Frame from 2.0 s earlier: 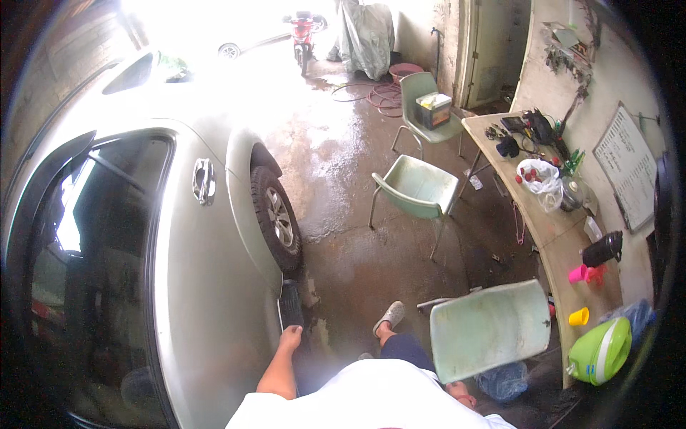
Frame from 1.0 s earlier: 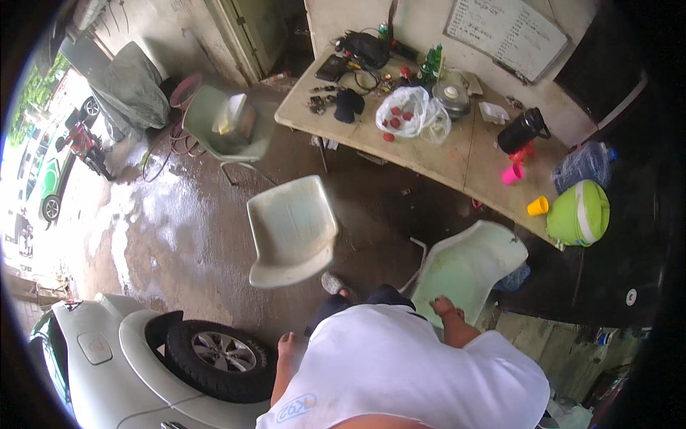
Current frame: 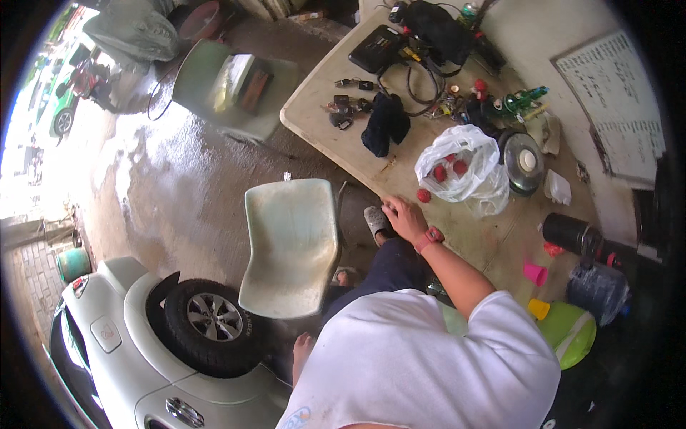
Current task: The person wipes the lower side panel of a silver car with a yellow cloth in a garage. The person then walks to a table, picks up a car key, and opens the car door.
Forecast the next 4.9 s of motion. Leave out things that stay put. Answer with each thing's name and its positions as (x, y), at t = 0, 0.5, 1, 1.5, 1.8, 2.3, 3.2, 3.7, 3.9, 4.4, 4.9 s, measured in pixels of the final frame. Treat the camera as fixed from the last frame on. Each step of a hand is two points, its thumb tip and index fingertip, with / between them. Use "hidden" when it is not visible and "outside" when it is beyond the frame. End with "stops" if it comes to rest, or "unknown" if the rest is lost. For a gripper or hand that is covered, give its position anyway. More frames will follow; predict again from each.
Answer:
black-headed car key with key ring: (362, 105) (338, 100) (362, 92) (364, 75) (365, 78) (362, 78) hidden hidden hidden (363, 101) (363, 101)
black car key with small tag: (339, 119) (339, 119) (339, 119) (339, 119) (339, 119) (339, 119) (333, 117) (338, 118) (329, 127) (322, 131) (332, 228)
left hand: (310, 334)/(308, 329) (321, 338)/(316, 333) (351, 349)/(349, 346) (330, 333)/(326, 329) (345, 342)/(340, 339) (343, 344)/(339, 340) (348, 341)/(344, 337) (354, 341)/(350, 338) (354, 340)/(350, 337) (347, 332)/(342, 329) (360, 326)/(355, 325)
right hand: (385, 207)/(386, 199) (341, 118)/(340, 108) (359, 97)/(356, 89) (369, 74)/(364, 69) (366, 76)/(363, 72) (353, 79)/(358, 74) (337, 119)/(340, 109) (336, 122)/(333, 109) (338, 126)/(329, 118) (330, 134)/(321, 126) (343, 216)/(327, 220)

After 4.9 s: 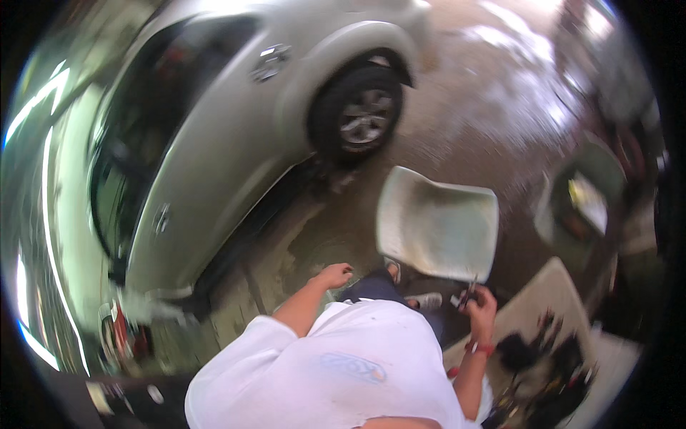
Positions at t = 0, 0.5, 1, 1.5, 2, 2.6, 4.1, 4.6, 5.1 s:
black-headed car key with key ring: (541, 336) (541, 336) (541, 336) (541, 336) (541, 336) hidden (557, 343) (551, 323) (495, 287)
black car key with small tag: (468, 296) (449, 274) (437, 269) (464, 270) (468, 282) (530, 323) stops
left hand: (350, 276)/(350, 269) (344, 302)/(344, 298) (337, 307)/(336, 305) (339, 279)/(338, 274) (338, 277)/(338, 272) (333, 273)/(335, 269) (338, 258)/(339, 251) (337, 259)/(340, 252) (341, 267)/(341, 261)
right hand: (471, 304)/(471, 288) (459, 276)/(451, 260) (445, 275)/(439, 260) (465, 280)/(465, 264) (468, 288)/(469, 273) (526, 323)/(534, 318) (550, 335)/(558, 342) (541, 323)/(554, 315) (491, 295)/(497, 280)

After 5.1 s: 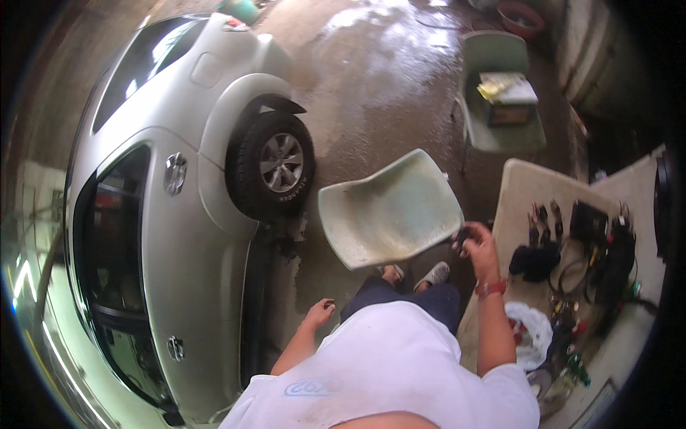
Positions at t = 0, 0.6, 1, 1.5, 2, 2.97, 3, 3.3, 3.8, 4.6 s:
black-headed car key with key ring: (462, 236) (437, 247) (437, 241) (393, 227) (257, 250) (236, 254) (235, 253) (232, 270) (229, 306) (225, 345)
silver SUV front door: (188, 368) (188, 368) (188, 368) (188, 368) (188, 368) (183, 369) (183, 369) (184, 374) (199, 390) outside
left hand: (334, 306)/(332, 300) (342, 306)/(340, 300) (342, 301)/(340, 296) (332, 307)/(333, 304) (252, 319)/(254, 319) (185, 345)/(183, 354) (186, 345)/(184, 352) (185, 341)/(186, 348) (216, 386)/(205, 390) outside
right hand: (466, 244)/(463, 228) (442, 254)/(435, 240) (444, 242)/(437, 232) (406, 222)/(401, 212) (267, 241)/(267, 238) (243, 250)/(243, 252) (242, 249)/(242, 251) (235, 266)/(238, 267) (232, 302)/(234, 304) (228, 343)/(231, 344)

